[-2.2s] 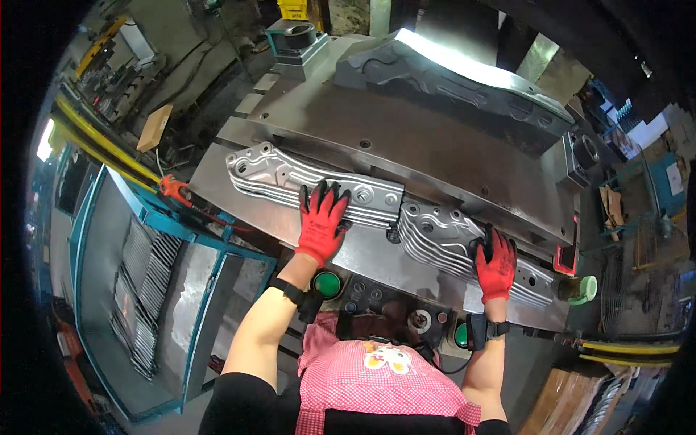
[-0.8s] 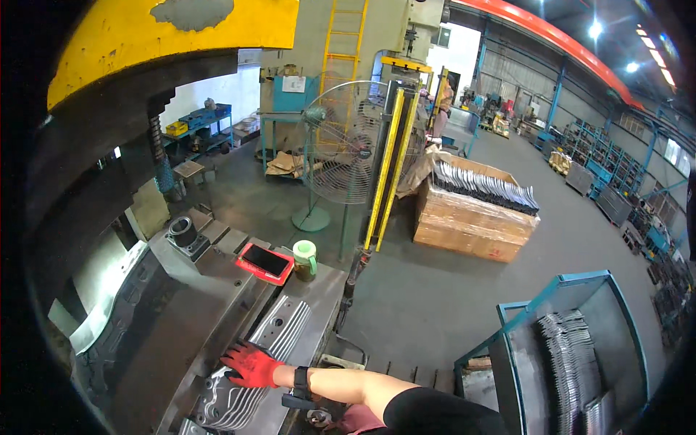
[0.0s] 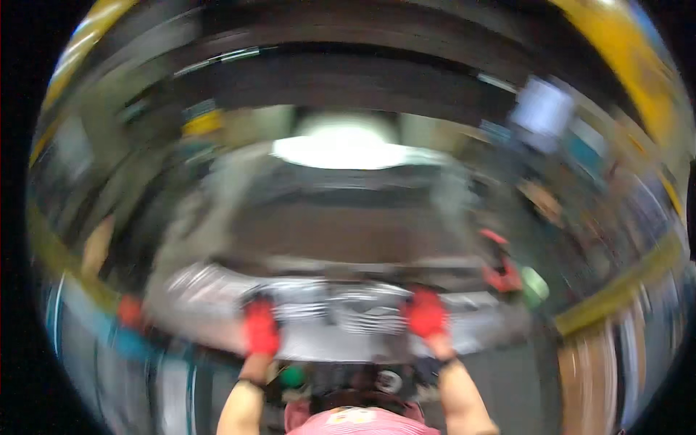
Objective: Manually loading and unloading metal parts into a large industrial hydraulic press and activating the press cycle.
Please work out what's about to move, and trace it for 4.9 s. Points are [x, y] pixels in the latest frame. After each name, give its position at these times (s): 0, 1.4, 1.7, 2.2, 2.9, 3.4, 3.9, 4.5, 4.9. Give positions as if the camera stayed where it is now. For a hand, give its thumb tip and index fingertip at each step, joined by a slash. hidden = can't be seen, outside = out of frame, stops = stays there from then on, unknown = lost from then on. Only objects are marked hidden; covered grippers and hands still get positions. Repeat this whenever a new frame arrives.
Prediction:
left hand: [276, 323]/[271, 302] [294, 322]/[281, 294] [294, 321]/[285, 294] [294, 320]/[283, 294] [297, 319]/[286, 292] [295, 318]/[288, 292] [295, 330]/[286, 296] [297, 319]/[291, 293] [296, 319]/[290, 292]
right hand: [404, 308]/[415, 292] [416, 297]/[423, 280] [416, 298]/[420, 281] [420, 293]/[429, 280] [420, 288]/[429, 271] [410, 283]/[422, 267] [414, 281]/[426, 266] [412, 283]/[424, 270] [416, 283]/[429, 273]

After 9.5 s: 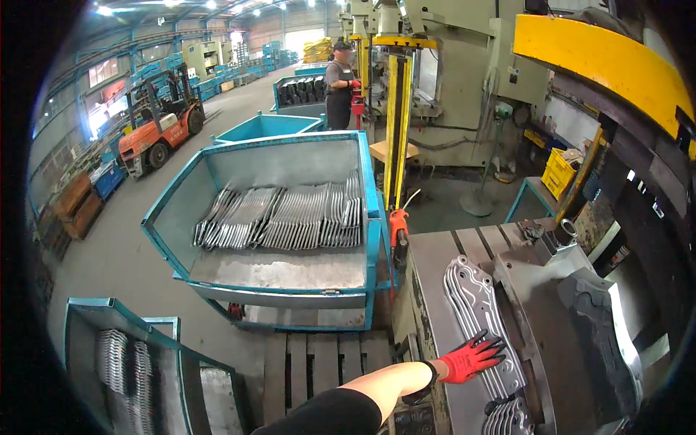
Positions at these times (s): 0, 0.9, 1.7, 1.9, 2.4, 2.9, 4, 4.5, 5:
stamped silver metal bracket: [517, 422] [517, 422] [517, 422] [517, 422] [517, 422] [517, 422] [517, 422] outside [612, 362]
left hand: [478, 375]/[503, 358] [477, 374]/[503, 357] [477, 374]/[503, 358] [478, 374]/[503, 358] [476, 374]/[501, 357] [477, 373]/[503, 357] [474, 372]/[498, 356] [473, 373]/[497, 357] [446, 358]/[468, 332]
right hand: outside outside outside outside outside outside outside outside [596, 378]/[623, 348]

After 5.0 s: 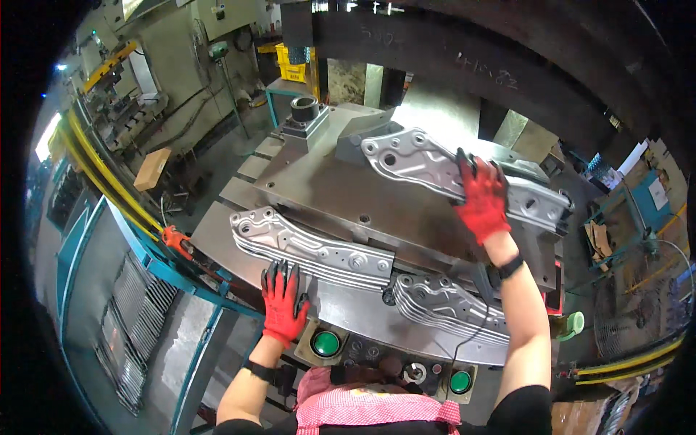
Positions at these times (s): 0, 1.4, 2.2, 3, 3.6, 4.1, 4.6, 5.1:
stamped silver metal bracket: [457, 179] [429, 165] [429, 165] [429, 165] [428, 168] [307, 239] [305, 240] [307, 247]
left hand: [304, 305]/[291, 272] [325, 348]/[298, 316] [323, 344]/[299, 313] [335, 255]/[345, 216] [421, 167]/[430, 159] [297, 231]/[310, 219] [298, 234]/[311, 223] [319, 248]/[319, 231]
right hand: [460, 198]/[462, 155] [454, 383]/[470, 376] [451, 381]/[472, 376] [487, 338]/[516, 303] [459, 340]/[478, 294] [473, 336]/[483, 289] stops

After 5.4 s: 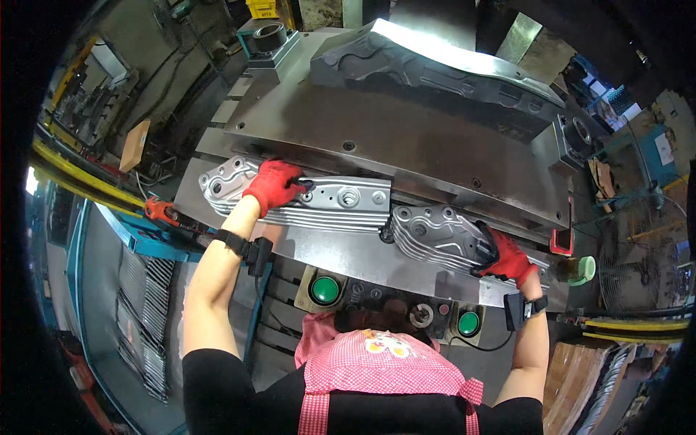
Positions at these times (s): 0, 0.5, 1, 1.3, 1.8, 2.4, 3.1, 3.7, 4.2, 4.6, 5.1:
stamped silver metal bracket: [468, 236] [486, 239] [438, 81] [428, 78] [437, 80] [437, 80] [437, 80] [437, 80] [437, 80] [296, 169] [290, 183]
stamped silver metal bracket: hidden hidden [469, 242] [469, 242] [469, 242] [469, 242] [469, 242] [469, 242] [469, 242] [469, 242] [489, 245]
left hand: [302, 190]/[300, 174] [301, 194]/[299, 179] [253, 204]/[224, 217] [250, 198]/[225, 206] [272, 263]/[246, 258] [326, 287]/[296, 256] [326, 283]/[298, 254] [297, 186]/[306, 142] [433, 75]/[438, 67] [271, 161]/[292, 146] [289, 193]/[298, 159]
right hand: [479, 277]/[488, 223] [483, 274]/[505, 223] [434, 100]/[429, 49] [433, 104]/[428, 48] [541, 262]/[569, 267] [459, 318]/[480, 310] [459, 316]/[479, 309] [504, 278]/[541, 245] [463, 283]/[482, 233] [469, 280]/[488, 231] [488, 282]/[513, 228]

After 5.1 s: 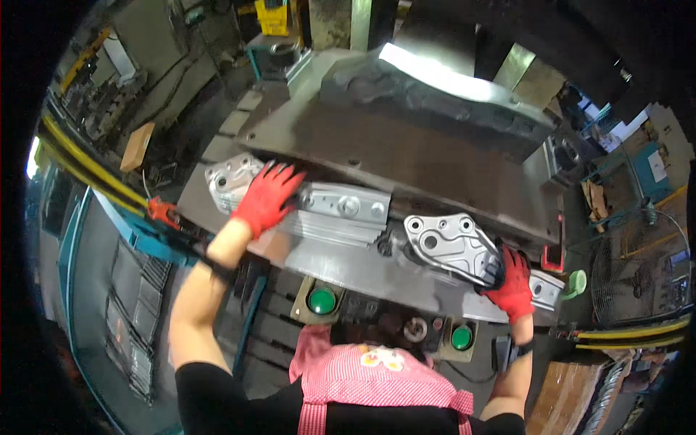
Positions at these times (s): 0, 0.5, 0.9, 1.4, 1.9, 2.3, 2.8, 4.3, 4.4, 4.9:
stamped silver metal bracket: [482, 259] [437, 98] [435, 103] [440, 104] [440, 104] [440, 104] [440, 104] [293, 187] [302, 199] [292, 192]
left hand: [292, 205]/[302, 173] [289, 223]/[286, 194] [294, 285]/[276, 250] [316, 296]/[295, 281] [320, 303]/[292, 275] [318, 302]/[291, 273] [316, 299]/[302, 275] [276, 181]/[291, 165] [291, 192]/[307, 174] [273, 183]/[288, 169]
right hand: [481, 295]/[504, 243] [436, 107]/[428, 69] [439, 131]/[445, 79] [490, 336]/[500, 338] [451, 336]/[468, 330] [452, 334]/[470, 329] [470, 335]/[490, 333] [464, 293]/[476, 242] unknown

